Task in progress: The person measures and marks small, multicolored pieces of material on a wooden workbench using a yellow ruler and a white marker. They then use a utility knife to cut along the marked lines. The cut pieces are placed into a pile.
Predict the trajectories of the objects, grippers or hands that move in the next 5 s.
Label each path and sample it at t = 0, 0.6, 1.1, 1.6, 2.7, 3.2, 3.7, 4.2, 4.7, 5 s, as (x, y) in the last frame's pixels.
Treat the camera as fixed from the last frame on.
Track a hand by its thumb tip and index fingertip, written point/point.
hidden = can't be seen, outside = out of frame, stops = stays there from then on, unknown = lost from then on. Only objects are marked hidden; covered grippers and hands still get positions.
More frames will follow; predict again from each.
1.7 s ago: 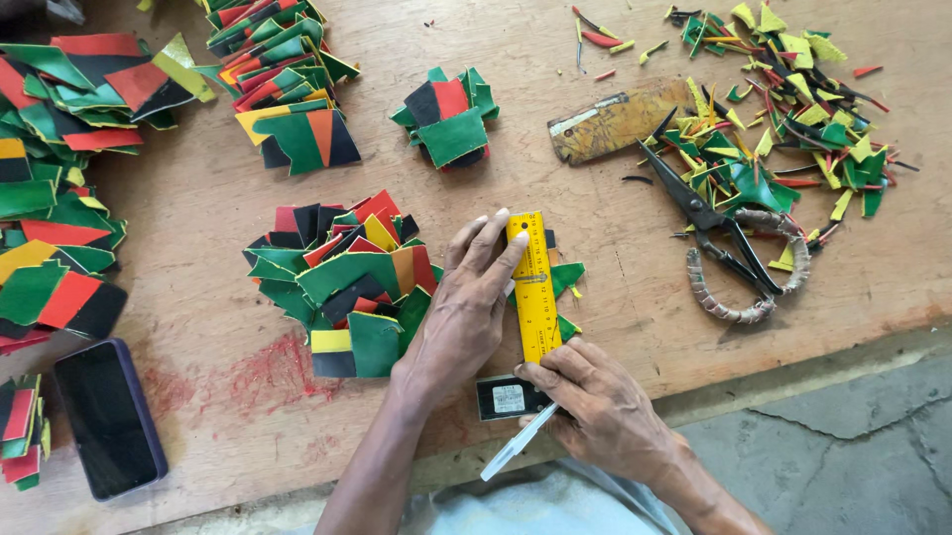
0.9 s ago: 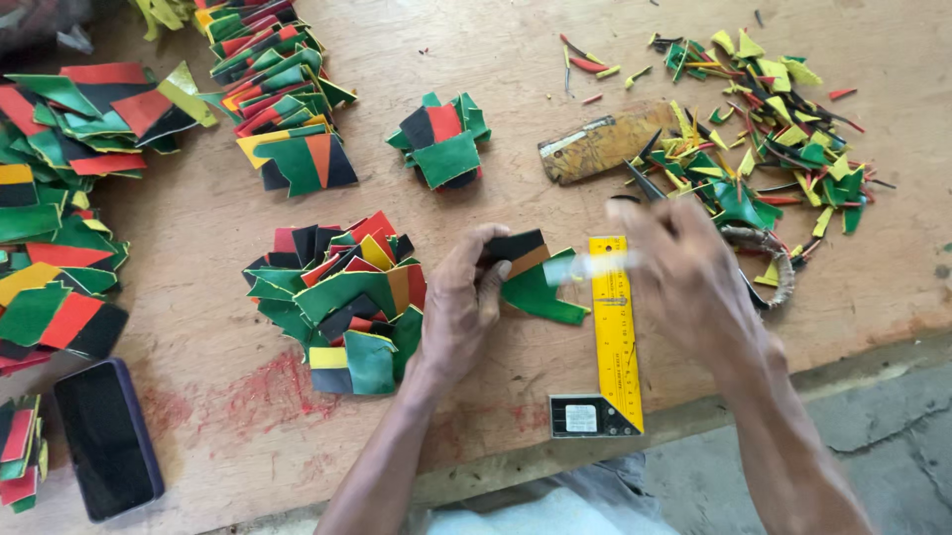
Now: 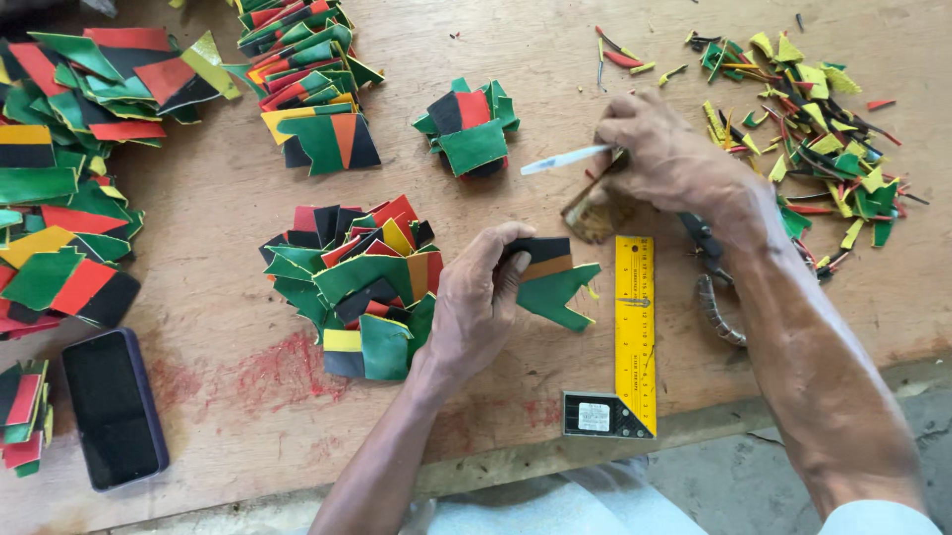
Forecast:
yellow try square ruler: (635, 337) (635, 337) (635, 337) (635, 337) (635, 337) (635, 337) (649, 320) (541, 304) (546, 294) (547, 293)
white pen: (568, 158) (568, 196) (569, 229) (571, 230) (554, 215) (636, 259) (635, 447) (521, 437) stops
rusty metal plate: (598, 205) (563, 229) (584, 239) (584, 239) (578, 235) (618, 140) stops
green, brown and black leather piece: (550, 281) (543, 276) (542, 265) (546, 264) (540, 266) (548, 274) (545, 275) (569, 277) stops
left hand: (526, 257)/(526, 232) (517, 250)/(515, 226) (514, 231)/(507, 214) (521, 233)/(516, 212) (542, 264)/(524, 218) (523, 259)/(522, 225) (523, 282)/(523, 224) (506, 285)/(525, 234) stops
right hand: (598, 193)/(601, 168) (587, 227)/(590, 200) (585, 227)/(561, 216) (592, 225)/(565, 211) (582, 262)/(571, 202) (643, 297)/(648, 233) (649, 444)/(634, 383) (551, 412)/(526, 366) stops

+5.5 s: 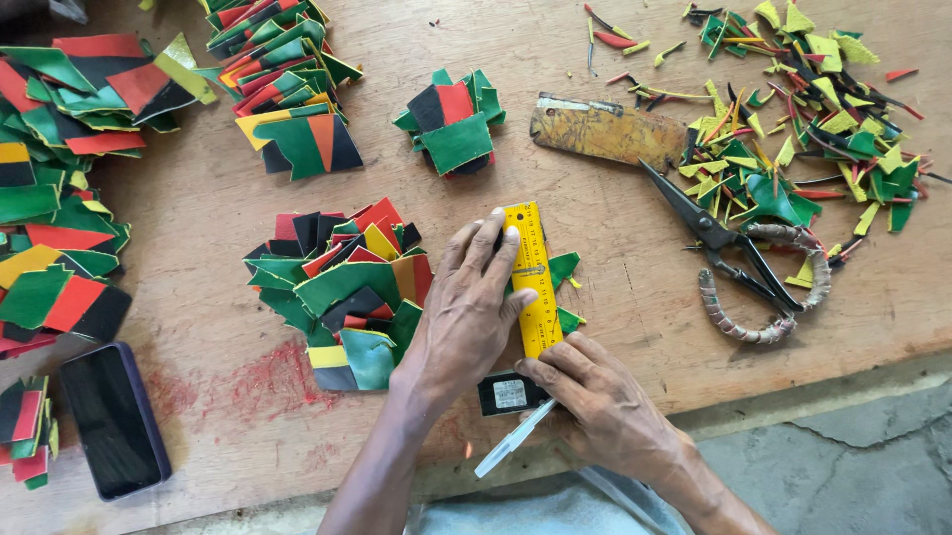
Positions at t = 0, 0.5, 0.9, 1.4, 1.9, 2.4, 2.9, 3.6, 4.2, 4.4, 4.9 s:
yellow try square ruler: (535, 297) (542, 305) (542, 305) (542, 304) (540, 304) (630, 285) (626, 280) stops
white pen: (516, 437) (667, 272) (635, 252) (629, 259) (671, 354) (586, 388) (578, 381) (583, 379) stops
green, brown and black leather piece: (561, 272) (564, 270) (565, 270) (567, 271) (565, 271) (538, 274) (545, 261) (466, 126) stops
green, yellow and black leather piece: (354, 361) (354, 361) (354, 361) (354, 361) (354, 361) (354, 361) (354, 361) (354, 361) (361, 386) (360, 390) (508, 312)
left hand: (526, 296)/(509, 231) (534, 305)/(530, 237) (538, 305)/(531, 237) (538, 305)/(531, 237) (535, 306)/(531, 239) (505, 279)/(483, 215) (517, 249)/(493, 206) (403, 284)/(400, 253) (377, 364)/(372, 344) (377, 388)/(372, 348) (494, 285)/(473, 270)
right hand: (550, 412)/(522, 366) (604, 261)/(594, 238) (577, 241)/(567, 226) (571, 244)/(566, 231) (595, 330)/(591, 320) (588, 398)/(601, 342) (570, 393)/(586, 341) (571, 393)/(592, 344) (574, 388)/(591, 339) (570, 390)/(590, 340) (576, 399)/(590, 337)

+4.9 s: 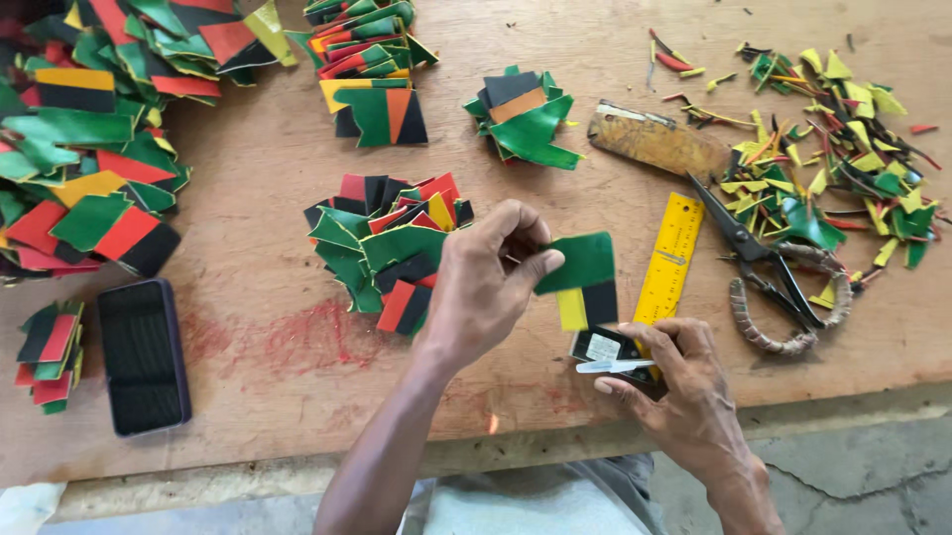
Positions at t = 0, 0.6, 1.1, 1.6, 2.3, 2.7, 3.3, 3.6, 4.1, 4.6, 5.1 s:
yellow try square ruler: (666, 276) (654, 293) (582, 295) (582, 293) (579, 293) (583, 293) (581, 303) (577, 302) (577, 302) (577, 295) (651, 276)
white pen: (617, 366) (606, 421) (555, 434) (556, 432) (556, 432) (556, 431) (737, 309) (688, 256) (683, 261) (551, 404) (631, 385)
green, yellow and black leather piece: (580, 276) (583, 268) (585, 259) (584, 252) (580, 249) (577, 247) (564, 254) (558, 254) (556, 253) (571, 275) (602, 267)
left hand: (553, 259)/(535, 241) (545, 254)/(549, 231) (555, 304)/(573, 244) (556, 302)/(576, 244) unknown
right hand: (604, 388)/(627, 328) (612, 401)/(622, 351) (569, 416)/(562, 356) (566, 415)/(563, 355) (567, 413)/(564, 355) (564, 412)/(563, 355) (670, 291)/(645, 277) (625, 240)/(620, 226) (620, 243)/(613, 234) (584, 423)/(569, 363) (638, 394)/(624, 333)

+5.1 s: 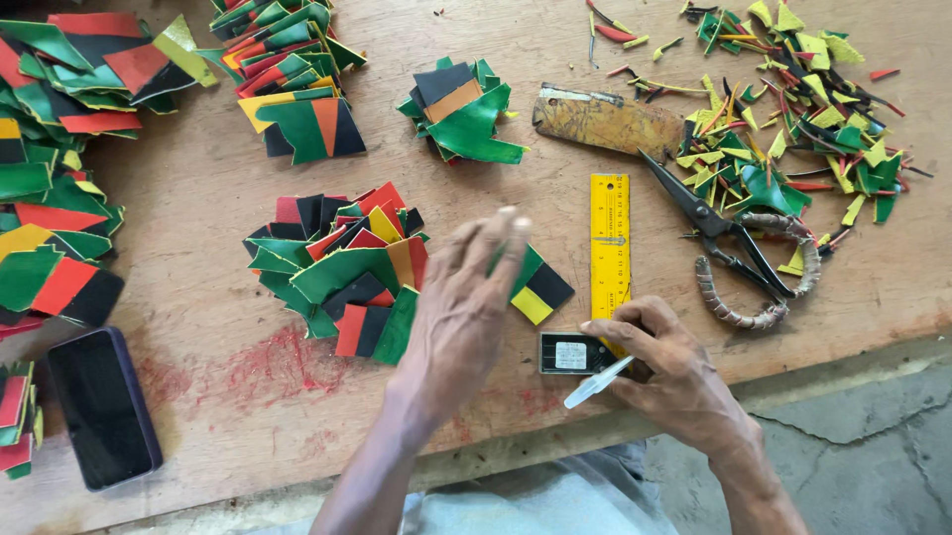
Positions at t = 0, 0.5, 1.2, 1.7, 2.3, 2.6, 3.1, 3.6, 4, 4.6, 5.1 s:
yellow try square ruler: (610, 267) (616, 258) (536, 313) (526, 325) (529, 309) (529, 308) (530, 308) (530, 309) (530, 310) (531, 320) (531, 321)
white pen: (601, 380) (606, 380) (532, 466) (516, 476) (516, 453) (515, 454) (515, 454) (515, 454) (515, 455) (640, 266) (628, 256)
green, yellow and black leather piece: (534, 282) (517, 296) (506, 287) (549, 282) stops
left hand: (477, 300)/(522, 214) (517, 290)/(464, 222) (502, 311)/(503, 245) (491, 305)/(500, 224) (496, 308)/(510, 242) (494, 310)/(515, 248) (490, 311)/(515, 248) (489, 309)/(516, 248) (527, 317)/(513, 250) (530, 319)/(521, 247) (528, 319)/(522, 246)
right hand: (610, 387)/(589, 329) (602, 370)/(598, 315) (547, 441)/(532, 385) (534, 448)/(514, 393) (546, 426)/(518, 379) (538, 432)/(516, 379) (534, 434)/(519, 378) (530, 436)/(514, 379) (527, 439)/(515, 379) (578, 257)/(571, 240) (568, 247)/(562, 233)

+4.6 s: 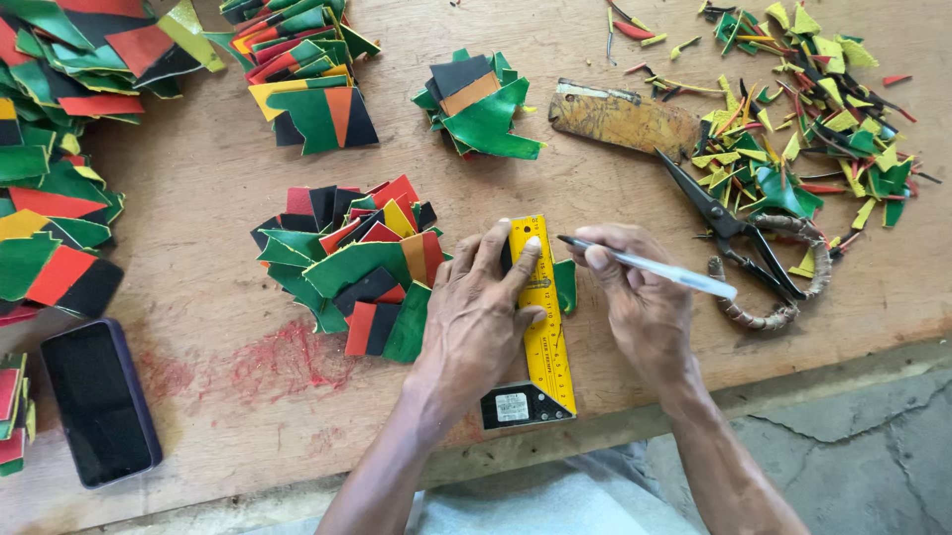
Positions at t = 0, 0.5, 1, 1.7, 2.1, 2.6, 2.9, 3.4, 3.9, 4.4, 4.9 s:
yellow try square ruler: (541, 320) (539, 318) (540, 318) (535, 315) (548, 312) (634, 283) (624, 284) (623, 280) (614, 279) (622, 281) (612, 289)
white pen: (654, 267) (642, 257) (648, 266) (661, 345) (527, 429) (584, 376) (577, 377) (581, 371) (588, 368) (603, 367) (576, 450)
green, yellow and black leather piece: (562, 282) (562, 284) (564, 285) (561, 283) (562, 284) (538, 278) (537, 248) (498, 100) (480, 109) stops
green, black and red leather piece: (388, 327) (388, 327) (388, 327) (388, 327) (388, 327) (388, 327) (388, 327) (388, 327) (422, 342) (506, 302) (530, 278)
left hand: (540, 318)/(533, 246) (539, 318)/(535, 245) (539, 318)/(535, 245) (538, 317)/(531, 244) (514, 296)/(515, 225) (523, 306)/(500, 230) (521, 237)/(508, 209) (510, 183)/(475, 30) (417, 317)/(426, 296) (492, 266)/(483, 252) (492, 267)/(504, 245)
right hand: (592, 257)/(585, 239) (581, 247)/(575, 232) (588, 258)/(577, 246) (586, 326)/(583, 315) (548, 440)/(542, 380) (576, 392)/(597, 336) (566, 392)/(588, 337) (570, 386)/(592, 337) (574, 385)/(593, 331) (591, 392)/(603, 330) (560, 420)/(576, 362)

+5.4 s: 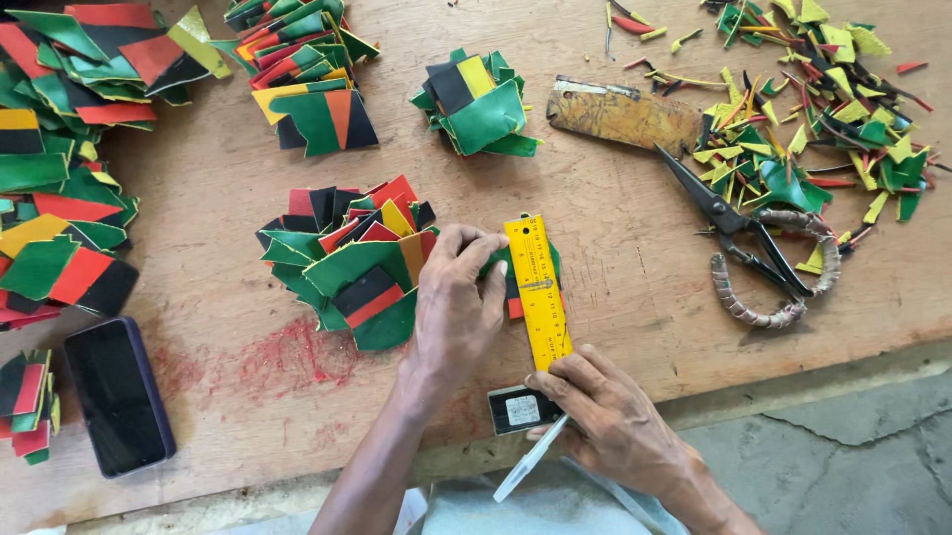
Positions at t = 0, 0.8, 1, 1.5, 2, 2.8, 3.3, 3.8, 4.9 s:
yellow try square ruler: (541, 309) (628, 304) (628, 304) (628, 304) (628, 304) (671, 304) (662, 306) (662, 306) (561, 285)
white pen: (531, 458) (607, 385) (606, 171) (639, 138) (593, 277) (618, 400) (600, 286) (600, 263) (531, 427)
rusty metal plate: (623, 116) (623, 116) (623, 116) (616, 93) (579, 256) (588, 247) (595, 249) (592, 249) (606, 258)
green, black and red leather piece: (518, 276) (537, 243) (550, 228) (546, 263) (525, 259) (541, 248) (540, 246) (540, 246) (529, 258)
left hand: (499, 265)/(502, 238) (511, 252)/(517, 219) (524, 261)/(532, 207) (506, 272)/(519, 250) (497, 273)/(501, 247) (537, 284)/(521, 227) (544, 301)/(554, 248) (544, 304)/(554, 245) (529, 291)/(525, 206)
right hand: (535, 439)/(533, 381) (613, 367)/(608, 294) (618, 198)/(652, 130) (613, 143)/(658, 65) (594, 310)/(598, 221) (628, 442)/(632, 364) (617, 315)/(627, 234) (604, 297)/(623, 219) (584, 416)/(551, 359)

